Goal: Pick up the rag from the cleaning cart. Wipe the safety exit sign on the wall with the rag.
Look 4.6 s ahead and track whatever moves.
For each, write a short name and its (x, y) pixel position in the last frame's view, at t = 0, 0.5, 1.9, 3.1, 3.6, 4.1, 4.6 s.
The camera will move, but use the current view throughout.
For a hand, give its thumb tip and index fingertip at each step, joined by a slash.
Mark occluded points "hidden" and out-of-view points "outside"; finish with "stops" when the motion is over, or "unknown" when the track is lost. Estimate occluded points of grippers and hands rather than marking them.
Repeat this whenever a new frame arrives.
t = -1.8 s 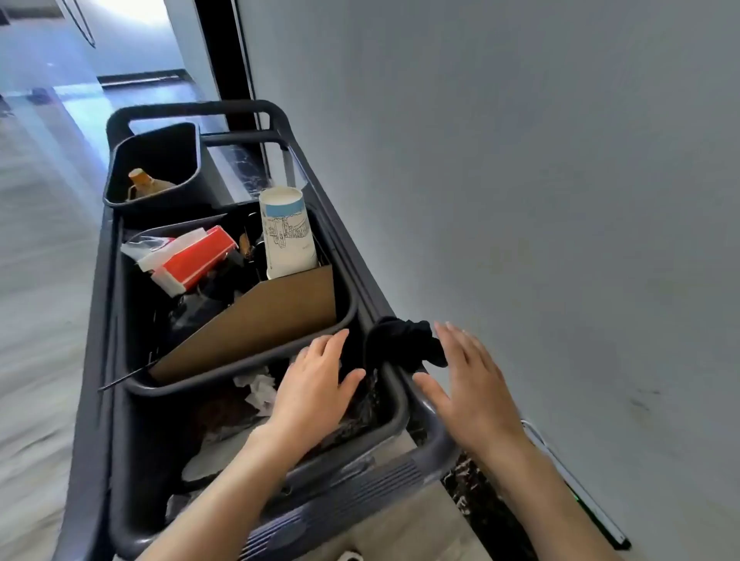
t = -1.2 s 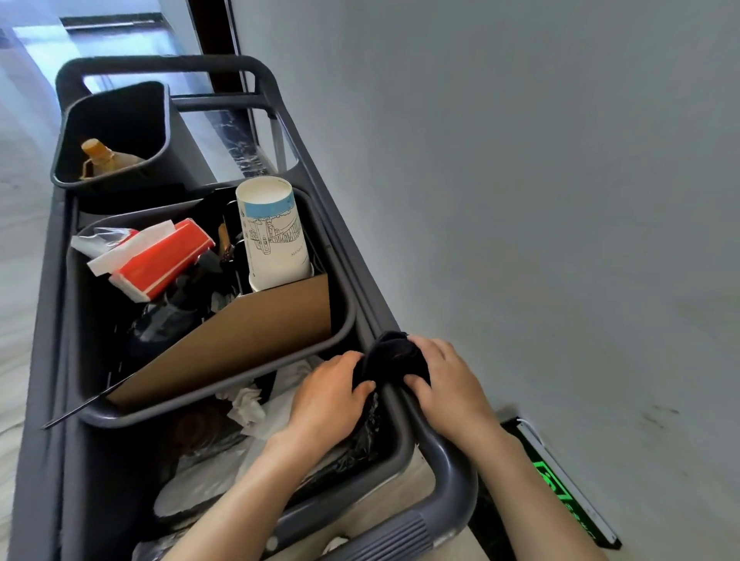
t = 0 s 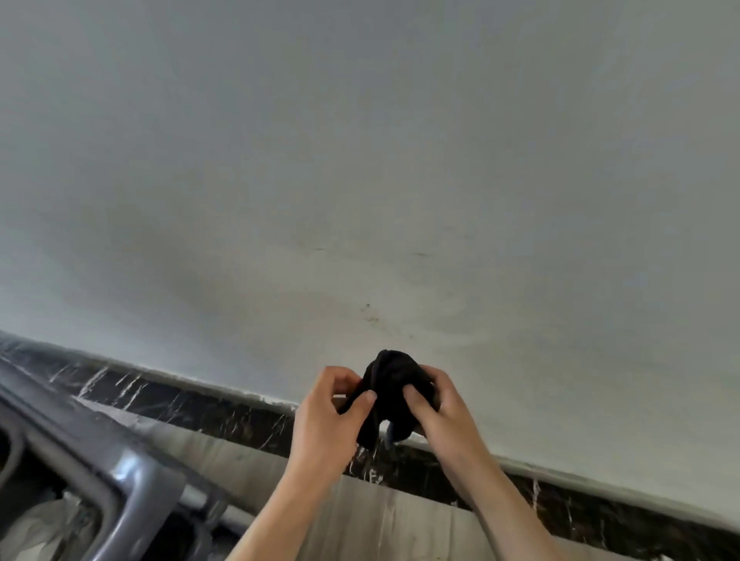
black cloth rag: (391, 387) (415, 407) (374, 403) (390, 399) (429, 412) (436, 448) (455, 419)
left hand: (371, 390)/(363, 382) (391, 419)/(408, 406) (390, 356)/(400, 345) stops
right hand: (403, 386)/(404, 370) (404, 410)/(412, 392) (375, 413)/(377, 394) (400, 418)/(396, 396) (441, 433)/(433, 407) (443, 460)/(437, 436) (448, 419)/(463, 407)

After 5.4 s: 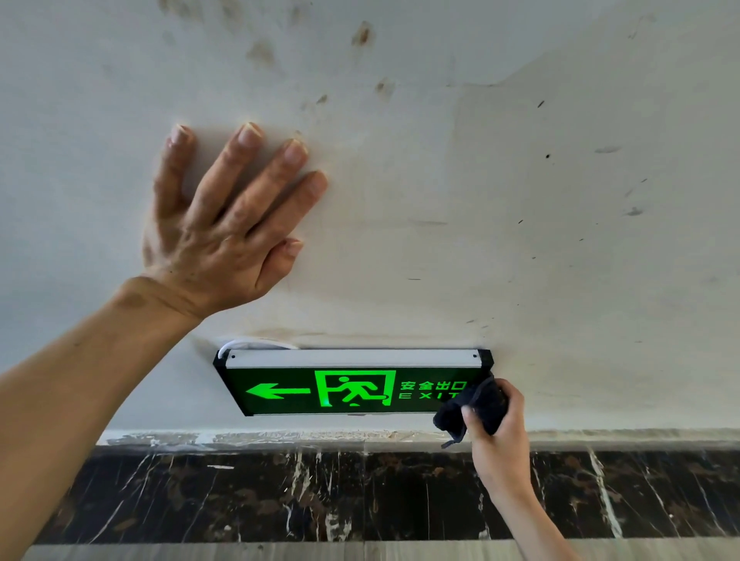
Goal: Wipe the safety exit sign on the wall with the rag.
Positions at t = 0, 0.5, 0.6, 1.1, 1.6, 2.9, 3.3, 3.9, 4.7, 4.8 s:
black cloth rag: (474, 407) (446, 449) (444, 475) (418, 441) (332, 441) (369, 495) (412, 490) (288, 489) (187, 459) (183, 448)
left hand: (299, 231)/(312, 158) (294, 230)/(309, 156) (293, 228)/(310, 154) (297, 226)/(316, 154) (301, 226)/(322, 158) (281, 226)/(299, 160) (341, 425)/(338, 364) (275, 489)/(279, 459) (177, 459)/(159, 444) (176, 448)/(150, 435)
right hand: (464, 407)/(487, 382) (444, 452)/(457, 429) (441, 469)/(452, 450) (438, 434)/(432, 410) (344, 434)/(347, 411) (371, 495)/(386, 470) (414, 484)/(441, 443) (341, 448)/(352, 393) (319, 260)/(333, 184) (321, 256)/(332, 183)

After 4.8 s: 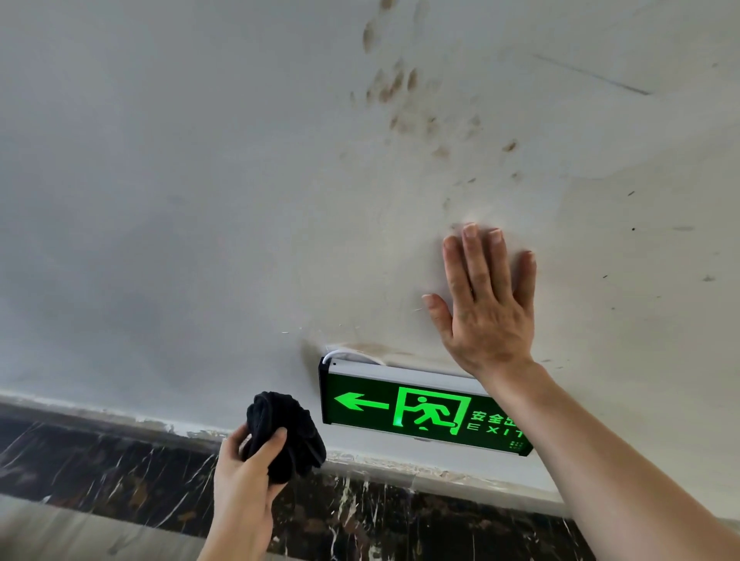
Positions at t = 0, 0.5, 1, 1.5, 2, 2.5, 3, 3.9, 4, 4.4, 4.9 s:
black cloth rag: (287, 435) (296, 379) (303, 382) (313, 421) (325, 478) (344, 479) (425, 534) (478, 528) (478, 533) (459, 522) (474, 499)
left hand: (282, 433)/(263, 419) (306, 386)/(282, 362) (303, 399)/(308, 381) (307, 436)/(317, 415) (317, 482)/(315, 460) (341, 481)/(337, 455) (419, 535)/(419, 503) (474, 555)/(476, 518) (468, 541)/(472, 518) (424, 495)/(437, 484) (380, 455)/(398, 448)
right hand: (431, 288)/(457, 234) (429, 285)/(455, 234) (428, 287)/(455, 236) (428, 287)/(448, 238) (430, 284)/(455, 232) (433, 356)/(460, 294) (440, 539)/(447, 478) (483, 540)/(475, 518) (473, 543)/(475, 510) outside/(475, 514) (541, 530)/(517, 490)

